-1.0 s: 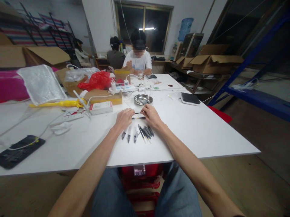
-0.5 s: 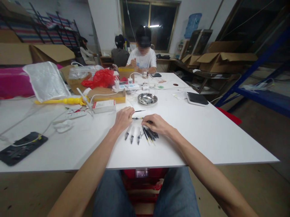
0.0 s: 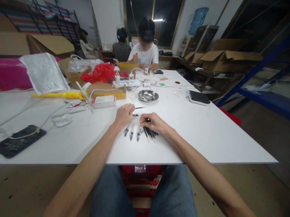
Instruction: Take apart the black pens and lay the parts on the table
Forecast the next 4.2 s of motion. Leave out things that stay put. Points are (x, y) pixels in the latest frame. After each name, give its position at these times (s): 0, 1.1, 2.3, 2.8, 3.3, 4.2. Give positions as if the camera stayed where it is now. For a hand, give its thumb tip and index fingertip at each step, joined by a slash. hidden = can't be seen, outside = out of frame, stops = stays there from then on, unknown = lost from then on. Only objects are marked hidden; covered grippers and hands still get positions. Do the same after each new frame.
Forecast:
clear pen barrel with black grip: (134, 108) (135, 111) (131, 115) (126, 129) (124, 131) (124, 131)
black ink refill: (139, 107) (141, 108) (153, 122) (151, 127) (150, 131) (150, 131)
left hand: (133, 108)/(134, 112) (136, 109)/(136, 113) (130, 114)/(131, 114) (131, 117)/(132, 117) (132, 116)/(132, 118) (135, 111)/(136, 114)
right hand: (140, 125)/(140, 126) (155, 117)/(151, 115) (151, 116)/(148, 110) (146, 126)/(143, 126) (148, 118)/(144, 117) (145, 112)/(144, 112)

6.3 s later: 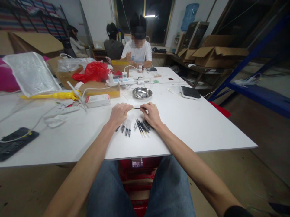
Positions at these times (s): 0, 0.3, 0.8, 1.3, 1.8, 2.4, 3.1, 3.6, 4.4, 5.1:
clear pen barrel with black grip: (132, 108) (133, 107) (131, 108) (122, 105) (123, 105) (123, 106) stops
black ink refill: (137, 108) (136, 108) (137, 108) (128, 104) (128, 103) (128, 104) stops
left hand: (129, 108)/(133, 110) (129, 109)/(134, 108) (132, 109)/(131, 111) (123, 106)/(124, 108) (122, 106)/(124, 108) (122, 106)/(123, 109) (122, 107)/(123, 110) stops
right hand: (140, 109)/(139, 110) (141, 110)/(137, 110) (142, 108)/(141, 110) (135, 119)/(139, 123) (134, 122)/(132, 124) (130, 124)/(132, 125) (148, 100)/(147, 107) (141, 109)/(146, 110) (142, 114)/(143, 112) (144, 113)/(144, 114)

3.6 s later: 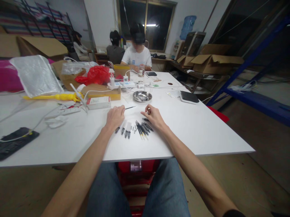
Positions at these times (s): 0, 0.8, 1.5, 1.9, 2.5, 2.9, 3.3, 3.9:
clear pen barrel with black grip: (124, 109) (124, 109) (126, 109) (131, 111) (123, 110) (121, 112) (119, 120) (121, 126)
black ink refill: (129, 108) (129, 108) (130, 107) (137, 111) (143, 107) (148, 113) (145, 117) (136, 126)
left hand: (123, 110)/(124, 112) (123, 110)/(124, 112) (125, 110)/(125, 112) (133, 112)/(133, 115) (123, 108)/(125, 110) (122, 112)/(123, 111) (120, 114)/(121, 114) (124, 115)/(122, 117)
right hand: (141, 112)/(145, 113) (142, 116)/(142, 115) (144, 116)/(144, 116) (141, 110)/(141, 112) (148, 104)/(148, 105) (147, 107)/(148, 106) (143, 111)/(144, 110) (134, 121)/(132, 120)

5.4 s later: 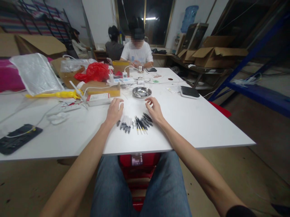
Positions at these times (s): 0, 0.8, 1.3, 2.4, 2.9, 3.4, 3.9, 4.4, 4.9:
clear pen barrel with black grip: (119, 122) (119, 122) (119, 122) (119, 122) (117, 122) (120, 115) (120, 115) (116, 114) (130, 105)
black ink refill: (137, 125) (137, 125) (137, 125) (137, 125) (137, 125) (137, 125) (135, 121) (137, 97) (139, 102)
left hand: (122, 104)/(124, 102) (120, 101)/(116, 90) (122, 103)/(124, 95) (120, 104)/(125, 103) (116, 111)/(119, 109) (119, 115)/(121, 113) (120, 116)/(122, 113) (119, 115)/(120, 115) (135, 106)/(136, 105)
right hand: (147, 104)/(145, 101) (149, 102)/(150, 95) (148, 104)/(148, 96) (147, 109)/(143, 109) (145, 109)/(142, 107) (136, 138)/(132, 111) (136, 139)/(130, 110) (130, 107)/(143, 86) (138, 103)/(150, 91)

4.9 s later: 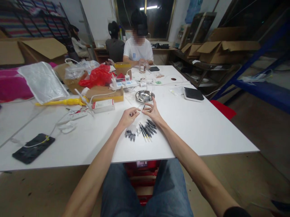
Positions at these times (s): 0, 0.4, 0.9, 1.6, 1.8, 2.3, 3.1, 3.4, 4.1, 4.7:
clear pen barrel with black grip: (135, 113) (136, 116) (136, 115) (133, 118) (131, 116) (127, 114) (132, 116) (133, 115) (130, 117) (132, 113)
black ink refill: (143, 108) (143, 109) (142, 111) (137, 117) (136, 114) (132, 111) (136, 115) (138, 114) hidden hidden
left hand: (140, 113)/(141, 112) (142, 115)/(142, 115) (141, 116)/(142, 116) (137, 117)/(137, 116) (134, 115)/(133, 117) (129, 114)/(131, 116) (134, 116)/(135, 118) (136, 115)/(137, 116) (138, 115)/(138, 115) (139, 111)/(141, 111)
right hand: (143, 111)/(154, 96) (140, 114)/(151, 96) (141, 111)/(143, 108) (139, 114)/(138, 112) (139, 116)/(140, 107) (140, 133)/(140, 135) (141, 116)/(141, 115) (143, 112)/(142, 111) (140, 114)/(139, 114) (141, 111)/(142, 111)

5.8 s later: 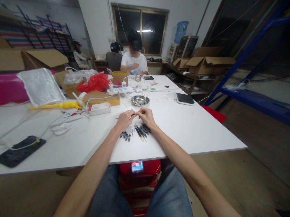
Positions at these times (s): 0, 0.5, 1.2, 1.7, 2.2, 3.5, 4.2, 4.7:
black pen cap: hidden hidden (145, 123) (142, 116) (142, 114) (141, 113) hidden hidden
left hand: (136, 114)/(136, 117) (135, 114)/(137, 114) (135, 114)/(136, 116) (136, 116)/(136, 117) (135, 116)/(135, 118) (135, 115)/(137, 115) (132, 121)/(137, 104) (134, 121)/(140, 104)
right hand: (135, 111)/(139, 116) (135, 111)/(136, 118) (143, 122)/(147, 123) (139, 110)/(140, 114) (140, 112)/(140, 114) (139, 114)/(139, 113) (136, 116)/(133, 117) (136, 114)/(134, 117)

